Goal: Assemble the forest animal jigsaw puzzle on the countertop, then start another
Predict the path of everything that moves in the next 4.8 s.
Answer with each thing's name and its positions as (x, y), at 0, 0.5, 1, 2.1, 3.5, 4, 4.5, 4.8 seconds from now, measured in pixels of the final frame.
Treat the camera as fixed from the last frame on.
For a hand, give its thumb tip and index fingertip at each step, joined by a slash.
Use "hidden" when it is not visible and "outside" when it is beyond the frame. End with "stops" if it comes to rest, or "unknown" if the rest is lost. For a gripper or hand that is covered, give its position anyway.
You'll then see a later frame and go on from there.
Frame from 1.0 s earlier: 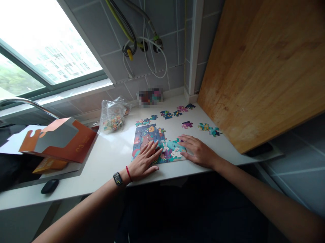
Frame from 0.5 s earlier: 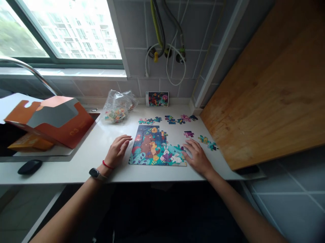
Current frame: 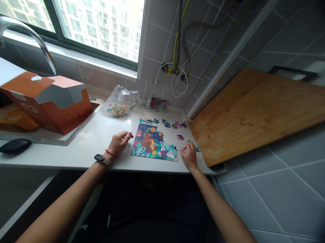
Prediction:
left hand: (131, 133)/(132, 138) (129, 133)/(131, 139) (130, 133)/(131, 139) (135, 136)/(134, 140) (166, 138)/(166, 136) (166, 142)/(168, 144) (167, 148)/(169, 148) (168, 147)/(170, 148)
right hand: (183, 147)/(182, 150) (186, 151)/(182, 150) (186, 150)/(183, 150) (187, 153)/(183, 153) (187, 153)/(183, 152) (187, 153)/(183, 152) (184, 143)/(182, 140) (178, 140)/(178, 136)

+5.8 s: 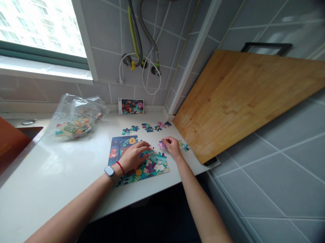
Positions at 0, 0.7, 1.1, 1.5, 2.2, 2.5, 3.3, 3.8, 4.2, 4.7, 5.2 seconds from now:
purple and pink edge puzzle piece: (162, 144) (159, 146) (165, 138) stops
pink and teal puzzle piece: hidden hidden (151, 147) (153, 148) (162, 142) (162, 142) (158, 146) (153, 148) stops
left hand: (148, 153)/(151, 151) (144, 149)/(147, 147) (148, 150)/(151, 145) (149, 151)/(153, 146) (147, 149)/(150, 146) (140, 140)/(144, 137) (142, 141)/(144, 149) (150, 152)/(151, 153) (152, 158)/(154, 150) (152, 161)/(154, 155) (152, 158)/(154, 152)
right hand: (162, 139)/(162, 141) (159, 141)/(158, 141) (169, 137)/(167, 136) (161, 143)/(160, 143) (164, 141)/(164, 140) (166, 141)/(164, 141) (162, 144)/(159, 144) (160, 145)/(158, 146) (159, 145)/(157, 146) (160, 126)/(159, 122) (157, 123)/(159, 123)

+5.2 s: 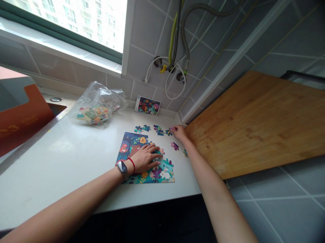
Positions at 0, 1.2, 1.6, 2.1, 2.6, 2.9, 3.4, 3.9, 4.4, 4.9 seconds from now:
pink flower puzzle piece: (173, 129) (167, 147) stops
left hand: (160, 163)/(162, 157) (157, 158)/(158, 157) (158, 161)/(160, 158) (158, 157)/(163, 158) (159, 157)/(162, 158) (158, 153)/(160, 153) (162, 151)/(160, 142) stops
right hand: (169, 128)/(171, 129) (173, 146)/(174, 141) (173, 146)/(172, 142) (169, 147)/(169, 141) (170, 143)/(169, 144) stops

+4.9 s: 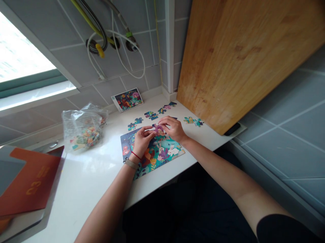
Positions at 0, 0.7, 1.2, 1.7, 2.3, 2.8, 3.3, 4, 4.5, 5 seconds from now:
pink and teal puzzle piece: (155, 132) (155, 132) (156, 133) (156, 133) (164, 129) stops
pink flower puzzle piece: (159, 128) (156, 126) (153, 128) (152, 128) (161, 123) stops
left hand: (157, 132)/(152, 128) (155, 132)/(151, 128) (156, 134)/(151, 129) (155, 133)/(151, 129) (151, 133)/(152, 128) (150, 133)/(153, 130) (147, 135)/(149, 132) stops
right hand: (160, 125)/(158, 125) (156, 130)/(156, 127) (156, 130)/(155, 127) (156, 131)/(160, 130) (164, 124)/(167, 124) (165, 127)/(164, 125) (173, 122)/(172, 117) (172, 118)/(173, 117) (175, 124)/(171, 121) (173, 125)/(170, 123)

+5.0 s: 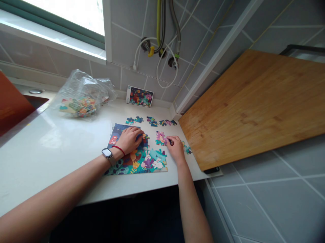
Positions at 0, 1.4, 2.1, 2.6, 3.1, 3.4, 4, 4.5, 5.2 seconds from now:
dark purple and green puzzle piece: (153, 124) (153, 124) (153, 124) (153, 124) (153, 124) (153, 124) (153, 124) (153, 124) (160, 129)
left hand: (142, 136)/(144, 135) (143, 137)/(145, 136) (144, 137)/(145, 137) (144, 138)/(145, 138) (144, 138)/(145, 138) (144, 139)/(145, 138) (144, 139)/(146, 138) (150, 120)/(152, 114) (157, 132)/(160, 125)
right hand: (168, 140)/(165, 137) (162, 141)/(162, 133) (155, 141)/(154, 134) (180, 133)/(177, 133) (188, 131)/(183, 136) (187, 131)/(183, 136) (194, 133)/(181, 139) (181, 136)/(177, 139) (180, 134)/(174, 139)

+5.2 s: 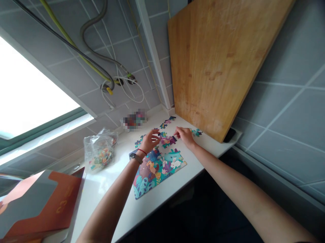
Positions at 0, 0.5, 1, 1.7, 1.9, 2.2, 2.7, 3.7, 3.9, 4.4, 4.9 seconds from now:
dark purple and green puzzle piece: (159, 135) (166, 142) (180, 152) (185, 152) stops
left hand: (159, 139)/(158, 131) (163, 150)/(164, 142) (165, 149)/(167, 147) (170, 154)/(173, 152) (177, 161)/(178, 156) (179, 163)/(180, 155) (183, 169)/(183, 153) stops
right hand: (175, 127)/(174, 135) (165, 144)/(162, 141) (180, 151)/(177, 147) (183, 147)/(180, 147) (182, 145)/(179, 145) (182, 146)/(179, 146) (182, 147)/(178, 149) (183, 153)/(177, 149) (183, 153)/(178, 149) (183, 153)/(178, 149) (185, 151)/(180, 148)

